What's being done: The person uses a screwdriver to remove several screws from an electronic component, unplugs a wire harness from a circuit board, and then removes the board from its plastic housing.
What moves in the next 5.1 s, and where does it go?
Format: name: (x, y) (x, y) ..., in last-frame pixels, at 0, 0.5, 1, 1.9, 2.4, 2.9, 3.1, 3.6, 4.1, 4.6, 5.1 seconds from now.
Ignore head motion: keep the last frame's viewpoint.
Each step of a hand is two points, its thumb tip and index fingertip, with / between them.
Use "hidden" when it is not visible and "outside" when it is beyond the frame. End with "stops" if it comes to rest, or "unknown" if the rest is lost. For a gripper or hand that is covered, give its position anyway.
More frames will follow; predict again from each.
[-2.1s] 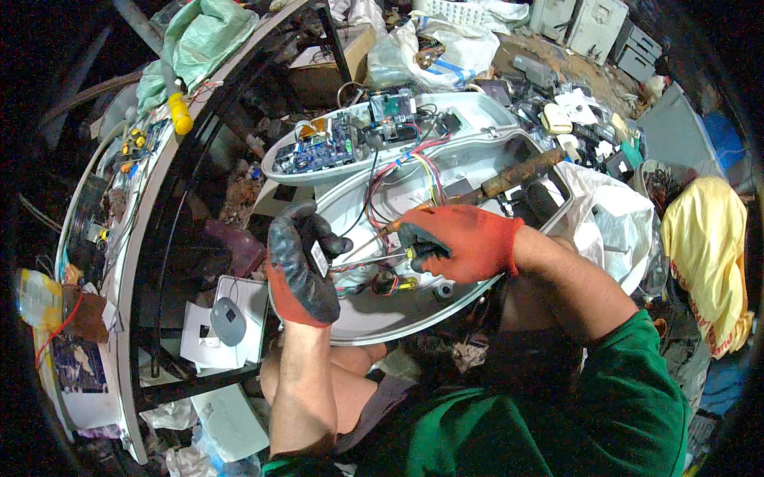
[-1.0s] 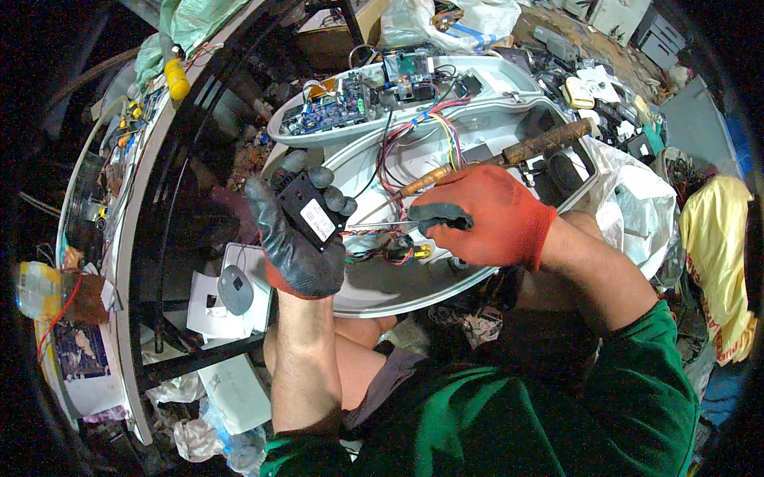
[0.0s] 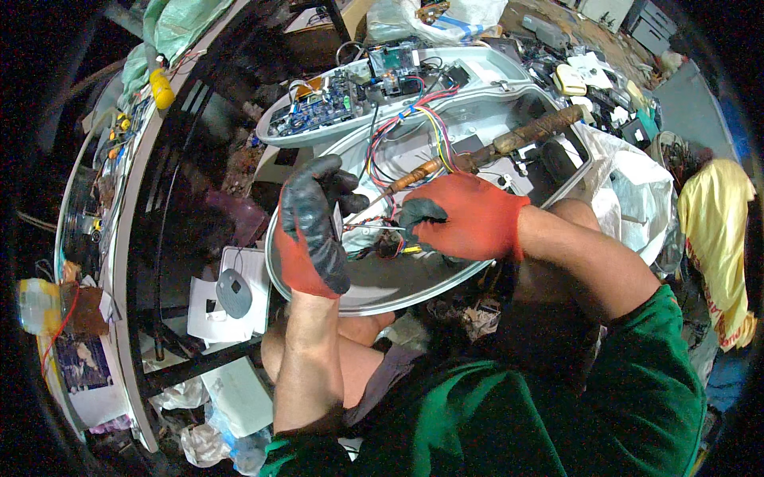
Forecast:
yellow and black screwdriver: (402, 229) (411, 221) (486, 191) (494, 204) (499, 202) (375, 216) (377, 221) (402, 190) (402, 207) (391, 197) (386, 241)
black plastic cover with white label: (335, 218) (332, 213) (335, 214) (340, 211) (339, 210) (343, 211) (345, 213) (342, 240) (356, 240) (272, 222) (267, 225)
black plastic housing base: (317, 218) (327, 217) (329, 217) (335, 215) (335, 214) (339, 215) (341, 217) (315, 220) (291, 223) (269, 226) (264, 230)
left hand: (304, 191)/(333, 166) (294, 185)/(321, 162) (293, 189)/(323, 164) (290, 188)/(330, 163) (285, 187)/(329, 165) (281, 193)/(329, 161) (287, 193)/(330, 166) (352, 193)/(349, 186) (350, 203)/(349, 190) (210, 195)/(255, 170) (210, 196)/(254, 170)
right hand: (421, 234)/(413, 221) (414, 230)/(401, 200) (403, 223)/(401, 204) (404, 238)/(399, 216) (406, 227)/(392, 203) (391, 235)/(377, 207) (392, 240)/(380, 211) (412, 186)/(384, 126) (400, 225)/(365, 161) (432, 218)/(406, 176) (430, 252)/(400, 219)

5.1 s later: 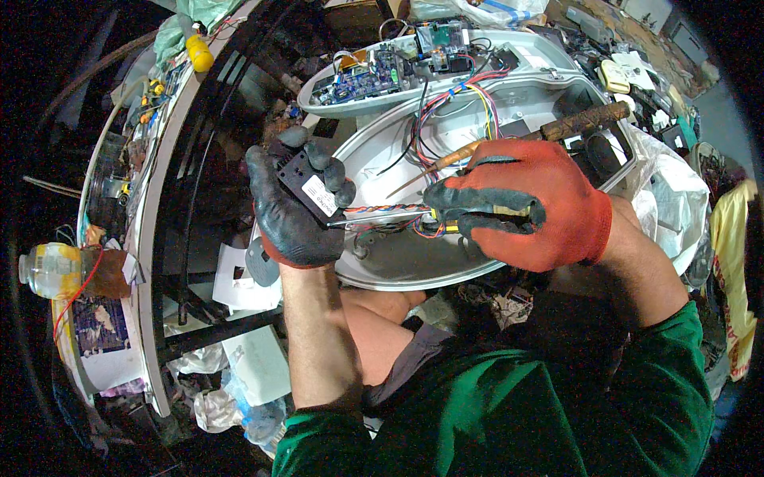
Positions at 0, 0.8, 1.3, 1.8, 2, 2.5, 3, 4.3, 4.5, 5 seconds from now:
yellow and black screwdriver: (438, 215) (432, 222) (445, 211) (449, 205) (458, 202) (450, 208) (433, 212) (532, 170) (540, 175) (541, 167)
black plastic cover with white label: (310, 190) (319, 197) (335, 195) (343, 194) (355, 192) (373, 198) (383, 199) (396, 201) (393, 198) (400, 200)
black plastic housing base: (307, 194) (314, 201) (330, 199) (338, 199) (350, 197) (368, 202) (379, 203) (391, 205) (389, 203) (395, 206)
left hand: (250, 157)/(300, 132) (265, 164)/(311, 154) (282, 154)/(326, 152) (296, 150)/(336, 151) (311, 148)/(350, 151) (350, 152)/(366, 146) (361, 150)/(369, 144) (378, 155)/(387, 144) stops
right hand: (482, 231)/(456, 193) (467, 235)/(450, 220) (477, 227)/(464, 185) (479, 226)/(456, 182) (478, 216)/(454, 179) (466, 217)/(460, 196) (459, 225)/(450, 192) (455, 215)/(450, 201) (455, 224)/(447, 205) (460, 213)/(445, 194)

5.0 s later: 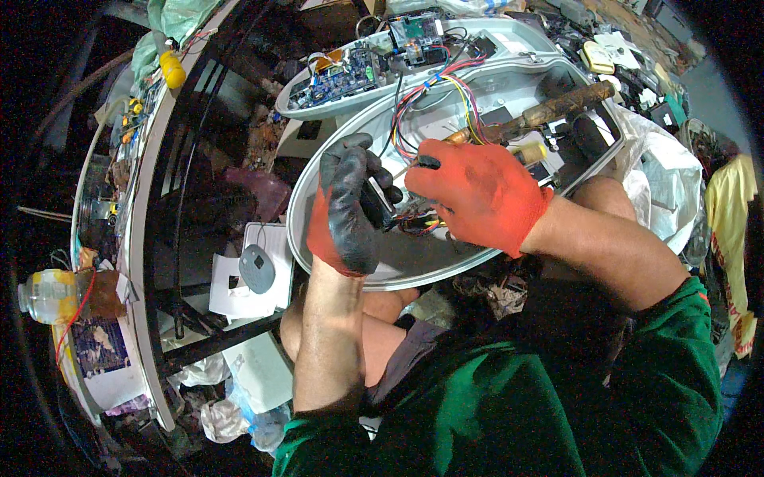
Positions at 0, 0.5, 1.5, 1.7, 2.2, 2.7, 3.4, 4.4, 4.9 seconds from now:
yellow and black screwdriver: (523, 154) (497, 163) (442, 184) (445, 181) (502, 213) (504, 219) hidden hidden hidden
black plastic cover with white label: (378, 199) (384, 194) (393, 180) (394, 179) (397, 149) (398, 162) (381, 165) (380, 170) (381, 180)
black plastic housing base: (374, 205) (380, 206) (380, 203) (383, 201) (367, 196) (375, 204) (359, 200) (357, 202) (364, 207)
small green circuit board with motor and wires: hidden hidden hidden hidden (396, 157) (400, 170) (380, 168) (378, 173) (377, 185)
left hand: (352, 153)/(363, 142) (352, 154)/(363, 140) (359, 150)/(373, 139) (358, 147)/(378, 136) (328, 150)/(368, 138) (359, 156)/(364, 139) (341, 160)/(333, 146) (320, 159)/(340, 142) (315, 157)/(357, 127)
right hand: (441, 207)/(424, 188) (428, 221)/(406, 191) (424, 212)/(418, 177) (424, 204)/(420, 172) (426, 170)/(424, 169) (429, 181)/(417, 183) (412, 213)/(411, 206) (417, 211)/(407, 207) (415, 225)/(410, 226)

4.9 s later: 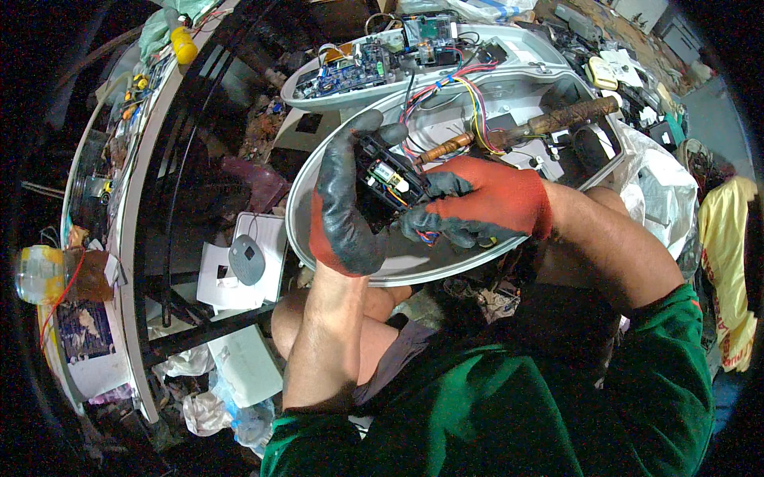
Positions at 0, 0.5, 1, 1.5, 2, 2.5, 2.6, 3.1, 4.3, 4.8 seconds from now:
black plastic cover with white label: (393, 173) (370, 176) (390, 178) (378, 178) (397, 173) (391, 146) (390, 140) (413, 120) (434, 75) (591, 33)
black plastic housing base: (374, 199) (363, 190) (381, 190) (370, 190) (385, 202) (381, 201) (381, 199) (385, 211) (367, 212) (368, 202)
small green circuit board with motor and wires: (388, 178) (370, 179) (391, 181) (378, 188) (386, 203) (380, 202) (379, 200) (384, 214) (373, 218) (369, 207)
left hand: (329, 143)/(372, 119) (304, 152)/(358, 136) (348, 160)/(369, 139) (323, 154)/(363, 137) (327, 151)/(388, 146) (332, 142)/(387, 145) (325, 141)/(380, 142) (366, 156)/(377, 150) (346, 174)/(358, 160) (337, 162)/(365, 152)
right hand: (424, 220)/(416, 222) (415, 213)/(413, 153) (411, 211)/(413, 152) (408, 230)/(401, 149) (430, 240)/(391, 150) (434, 177)/(418, 153) (436, 154)/(421, 146) (448, 135)/(430, 136) (440, 162)/(419, 90) (619, 76)/(618, 41)

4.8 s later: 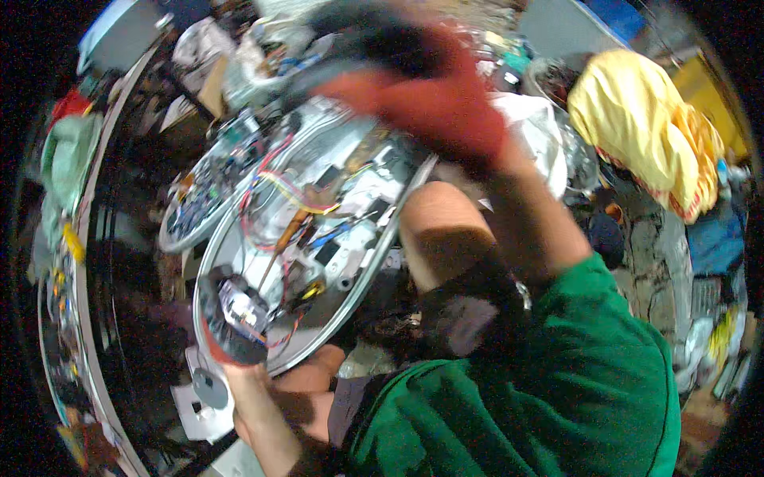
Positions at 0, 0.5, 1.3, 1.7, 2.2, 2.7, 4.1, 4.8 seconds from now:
black plastic housing base: (242, 309) (248, 286) (243, 277) (195, 299) (224, 293) (253, 263) (187, 342) (187, 342)
small green circuit board with motor and wires: (245, 312) (240, 305) (233, 289) (220, 267) (232, 213) (239, 228) (232, 257) (244, 271)
left hand: (208, 290)/(223, 273) (181, 286)/(216, 265) (192, 287)/(221, 258) (151, 310)/(182, 278) (175, 294)/(193, 270) (223, 284)/(220, 248) (239, 284)/(221, 257) (250, 295)/(235, 268)
right hand: (336, 106)/(339, 62) (543, 111)/(550, 101) (277, 324)/(264, 308) (269, 288)/(262, 274) (271, 281)/(254, 260) (265, 269)/(263, 264) (275, 295)/(261, 281) (266, 275)/(249, 257)

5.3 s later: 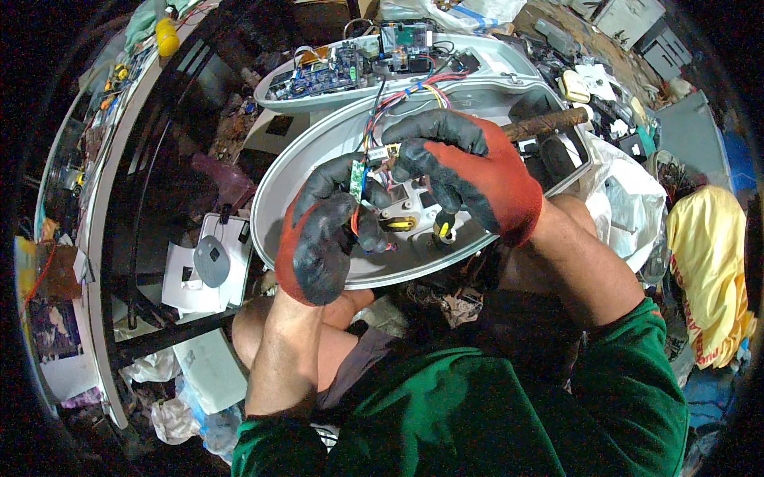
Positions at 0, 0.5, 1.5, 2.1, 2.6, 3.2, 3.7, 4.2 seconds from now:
small green circuit board with motor and wires: (361, 174) (368, 178) (374, 184) (372, 190) (365, 189) (374, 188) (381, 186) (396, 194)
left hand: (342, 198)/(365, 163) (345, 188)/(363, 172) (345, 187)/(364, 171) (341, 211)/(354, 180) (350, 211)/(356, 177) (369, 216)/(372, 172) (353, 199)/(369, 166) (378, 219)/(375, 170)
right hand: (421, 147)/(400, 143) (411, 170)/(392, 160) (409, 206)/(393, 160) (414, 194)/(406, 179) (411, 181)/(402, 174) (418, 155)/(408, 161) (428, 155)/(408, 153) (429, 172)/(410, 165)

